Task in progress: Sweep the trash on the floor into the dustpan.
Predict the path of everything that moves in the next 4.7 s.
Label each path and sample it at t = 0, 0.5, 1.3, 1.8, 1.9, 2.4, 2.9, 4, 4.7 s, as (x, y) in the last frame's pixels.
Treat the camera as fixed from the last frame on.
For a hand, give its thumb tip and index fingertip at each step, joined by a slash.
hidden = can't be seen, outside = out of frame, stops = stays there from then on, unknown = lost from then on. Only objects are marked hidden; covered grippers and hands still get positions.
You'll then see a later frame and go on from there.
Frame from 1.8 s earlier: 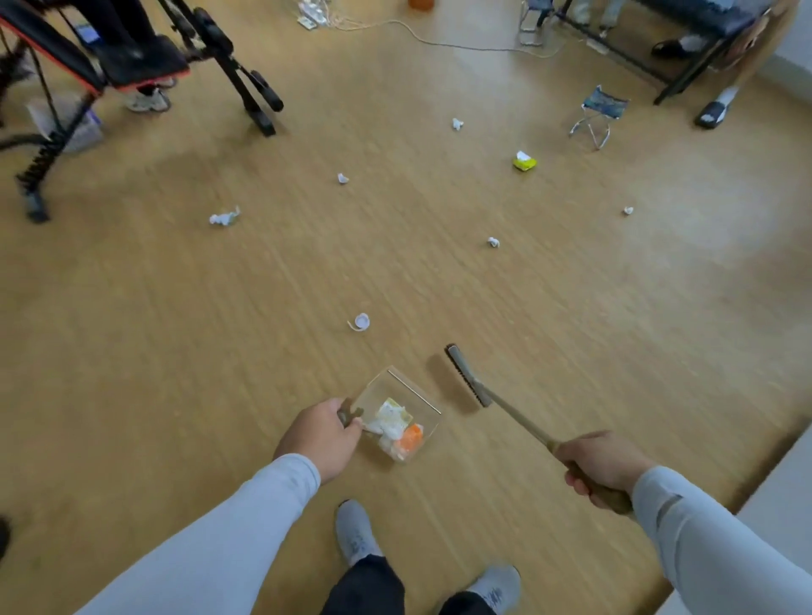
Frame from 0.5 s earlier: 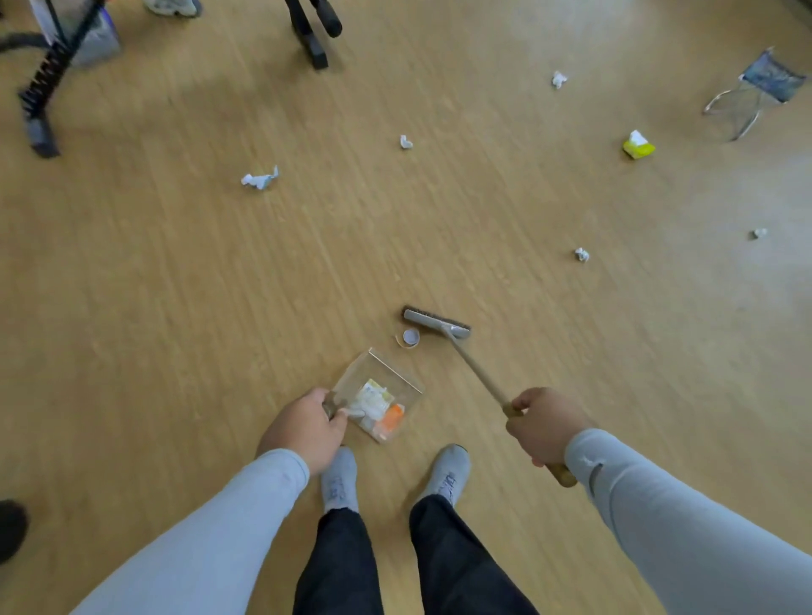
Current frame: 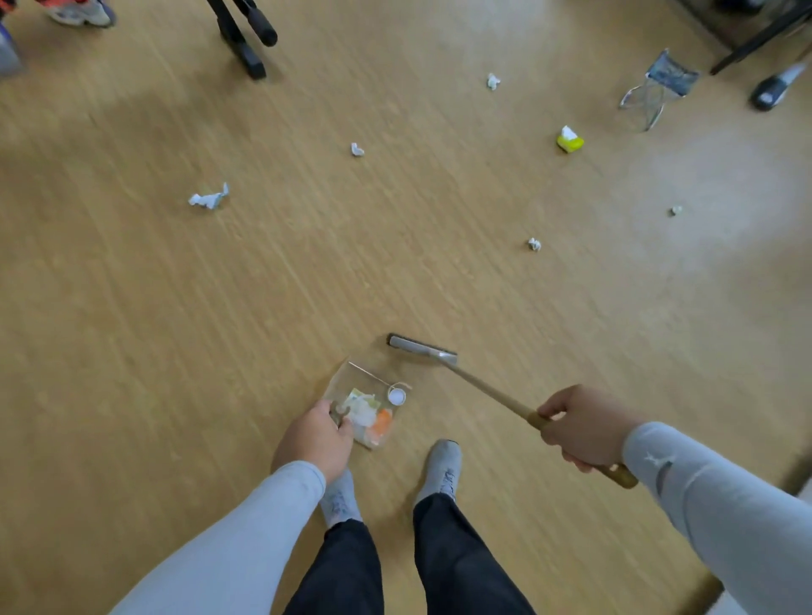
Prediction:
long-handled broom: (495, 394) (550, 379) (513, 374) (556, 369) (575, 359) (718, 316) (719, 226) (693, 168) (712, 167)
clear dustpan with handle: (362, 404) (420, 353) (439, 342) (450, 341) (462, 337) (579, 278) (609, 180) (611, 156) (611, 159)
round white cap with ring: (397, 396) (455, 355) (461, 346) hidden hidden hidden hidden hidden hidden
crumpled white tissue: (534, 243) (534, 243) (534, 243) (534, 243) (534, 243) (534, 243) (534, 243) (615, 154) (619, 123)
left hand: (344, 412)/(333, 403) (379, 368)/(379, 372) (423, 333)/(412, 330) (425, 334)/(420, 338) (435, 327)/(430, 332) (545, 253)/(536, 257) (585, 167)/(580, 170) (601, 144)/(589, 145) (600, 147)/(587, 150)
right hand: (549, 430)/(538, 429) (593, 425)/(584, 418) (550, 415)/(542, 416) (602, 413)/(592, 410) (621, 403)/(611, 400) (748, 359)/(739, 361) (747, 259)/(740, 263) (740, 183)/(729, 185) (765, 183)/(750, 183)

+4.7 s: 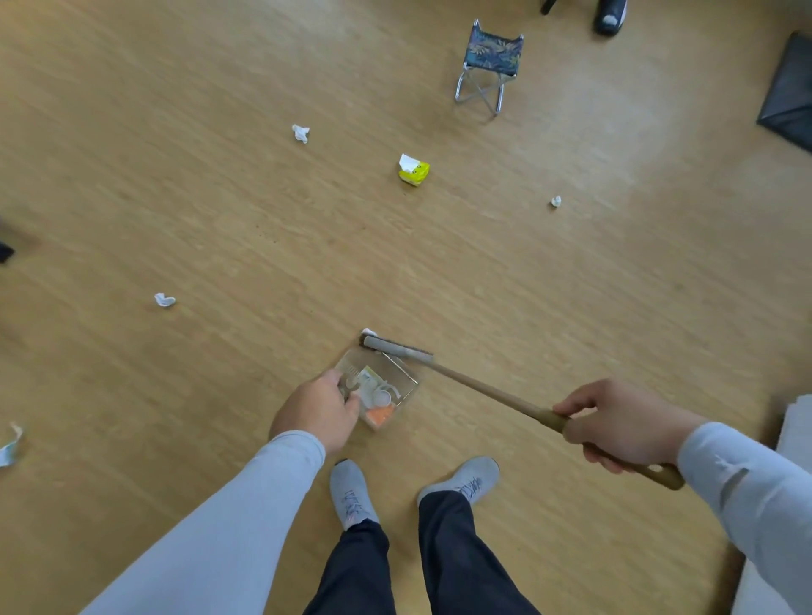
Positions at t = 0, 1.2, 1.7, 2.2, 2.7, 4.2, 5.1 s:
long-handled broom: (501, 397) (530, 387) (536, 390) (492, 398) (525, 421) (730, 319) (486, 291)
clear dustpan with handle: (378, 387) (372, 389) (376, 390) (378, 393) (373, 395) (543, 312) (420, 293)
crumpled white tissue: (369, 334) (393, 322) (410, 347) (416, 350) (403, 374) (563, 286) (470, 241)
left hand: (352, 387)/(345, 381) (353, 386)/(346, 382) (354, 389)/(347, 388) (354, 391)/(347, 393) (352, 391)/(345, 387) (482, 298)/(472, 299) (391, 298)/(383, 295)
right hand: (571, 430)/(555, 422) (611, 434)/(588, 417) (610, 439)/(594, 426) (531, 448)/(520, 437) (590, 466)/(576, 455) (767, 392)/(748, 381) (519, 341)/(509, 334)

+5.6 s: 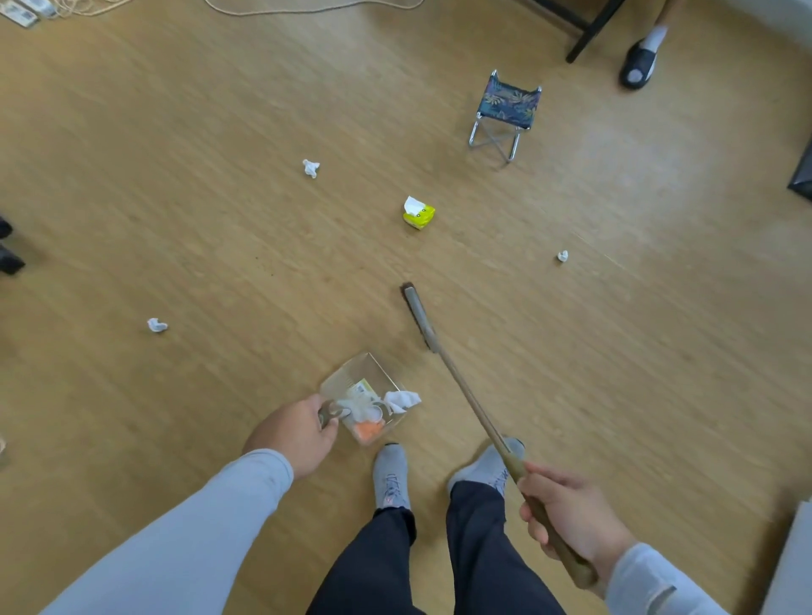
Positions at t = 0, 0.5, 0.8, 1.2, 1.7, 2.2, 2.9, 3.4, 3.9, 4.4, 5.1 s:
long-handled broom: (480, 412) (442, 433) (477, 405) (606, 348) (757, 260) (734, 213) (716, 210) (637, 144) (566, 82) (522, 85) (533, 57)
clear dustpan with handle: (364, 399) (361, 403) (366, 400) (446, 354) (605, 266) (625, 233) (612, 224) (547, 194) (469, 167) (471, 145) (478, 139)
crumpled white tissue: (402, 401) (383, 397) (389, 398) (485, 350) (660, 250) (676, 210) (663, 195) (587, 152) (495, 120) (494, 93) (501, 87)
yellow tissue packet: (419, 213) (419, 213) (419, 213) (419, 213) (419, 213) (419, 213) (419, 213) (419, 213) (419, 213) (419, 213) (467, 133)
left hand: (334, 411)/(330, 403) (328, 407)/(323, 395) (321, 415)/(320, 407) (388, 359)/(380, 368) (564, 263)/(561, 268) (611, 234)/(596, 238) (605, 232)/(583, 230) (525, 206)/(505, 209) (460, 177)/(451, 189) (478, 159)/(478, 168) (469, 158)/(465, 169)
right hand: (524, 487)/(516, 470) (506, 500)/(492, 489) (536, 467)/(522, 458) (652, 420)/(641, 408) (777, 300)/(769, 301) (758, 240)/(749, 242) (780, 238)/(763, 235) (698, 165)/(683, 167) (614, 95)/(606, 98) (550, 92)/(551, 102) (580, 45)/(573, 54)

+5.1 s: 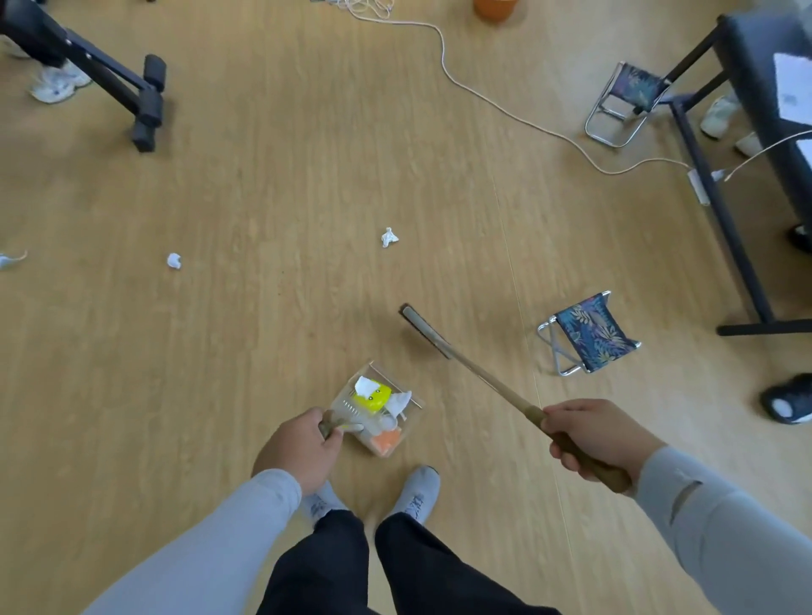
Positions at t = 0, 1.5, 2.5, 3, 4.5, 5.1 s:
long-handled broom: (497, 387) (418, 128) (425, 119) (350, 97) (35, 77) (16, 130)
clear dustpan with handle: (376, 410) (338, 199) (342, 198) (285, 184) outside outside
crumpled white tissue: (398, 403) (350, 187) (355, 187) (294, 169) outside outside
yellow tissue packet: (372, 394) (327, 192) (332, 190) (269, 179) outside outside
crumpled white paper: (388, 237) (388, 237) (342, 177) (282, 159) outside outside
left hand: (337, 426)/(333, 427) (320, 217)/(318, 221) (334, 210)/(329, 216) (246, 228)/(243, 232) outside outside
right hand: (547, 427)/(538, 425) (449, 138)/(452, 150) (471, 111)/(467, 119) (397, 101)/(394, 104) (78, 68)/(79, 75) (52, 117)/(53, 121)

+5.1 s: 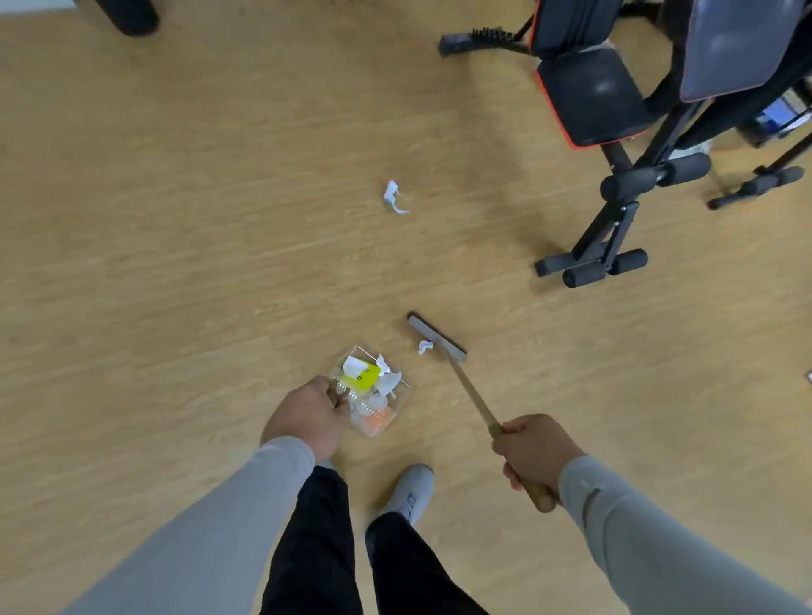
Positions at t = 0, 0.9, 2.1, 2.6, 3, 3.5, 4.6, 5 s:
long-handled broom: (476, 397) (454, 394) (441, 376) (455, 397) (450, 381) (397, 268) (462, 85) (459, 63)
clear dustpan with handle: (372, 392) (345, 396) (346, 395) (351, 391) (343, 394) (233, 319) (343, 101) (363, 93)
crumpled white tissue: (388, 383) (358, 379) (360, 382) (360, 386) (354, 386) (249, 303) (355, 93) (371, 87)
yellow tissue packet: (360, 374) (326, 381) (329, 385) (333, 381) (324, 383) (205, 309) (322, 97) (344, 90)
crumpled white paper: (382, 364) (350, 359) (340, 369) (340, 363) (333, 366) (201, 276) (332, 47) (352, 51)
crumpled white paper: (425, 346) (378, 366) (374, 367) (357, 376) (351, 377) (245, 293) (350, 83) (366, 78)
left hand: (342, 394)/(335, 396) (329, 405)/(326, 407) (334, 400)/(329, 398) (334, 397)/(330, 396) (322, 399)/(319, 401) (175, 328)/(173, 324) (293, 107)/(292, 112) (331, 98)/(329, 103)
right hand: (504, 446)/(499, 448) (494, 444)/(490, 438) (481, 421)/(479, 412) (509, 436)/(500, 431) (498, 421)/(492, 414) (436, 313)/(433, 314) (490, 113)/(487, 119) (482, 81)/(480, 86)

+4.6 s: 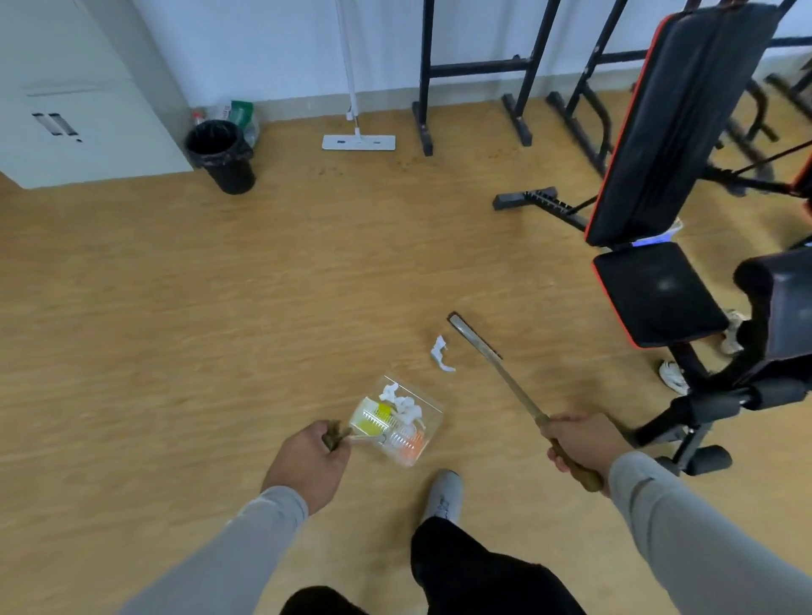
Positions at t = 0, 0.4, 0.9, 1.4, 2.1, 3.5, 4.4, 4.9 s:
long-handled broom: (519, 392) (516, 342) (499, 354) (495, 346) (501, 362) (394, 259) (284, 149) (267, 77)
clear dustpan with handle: (396, 421) (417, 373) (410, 366) (405, 372) (397, 379) (300, 287) (165, 137) (172, 55)
crumpled white tissue: (409, 411) (425, 366) (418, 359) (412, 367) hidden hidden hidden hidden
yellow tissue packet: (376, 416) (399, 370) (397, 361) (392, 367) (381, 372) (276, 286) (143, 139) (152, 55)
crumpled white paper: (390, 393) (408, 352) (402, 346) (397, 353) (386, 357) (285, 259) (146, 115) (156, 35)
crumpled white paper: (405, 403) (421, 359) (414, 353) hidden hidden hidden hidden hidden
long twisted white tissue: (440, 354) (440, 354) (423, 340) (419, 346) (404, 362) (307, 267) (171, 122) (177, 42)
left hand: (346, 436)/(344, 432) (385, 384)/(383, 382) (400, 372)/(397, 377) (397, 375)/(391, 377) (392, 383)/(386, 387) (258, 304)/(255, 303) (117, 149)/(119, 161) (116, 65)/(117, 74)
right hand: (550, 435)/(546, 436) (540, 369)/(538, 372) (542, 370)/(536, 370) (532, 361)/(526, 361) (549, 369)/(546, 375) (418, 274)/(421, 285) (308, 155)/(309, 163) (284, 83)/(285, 92)

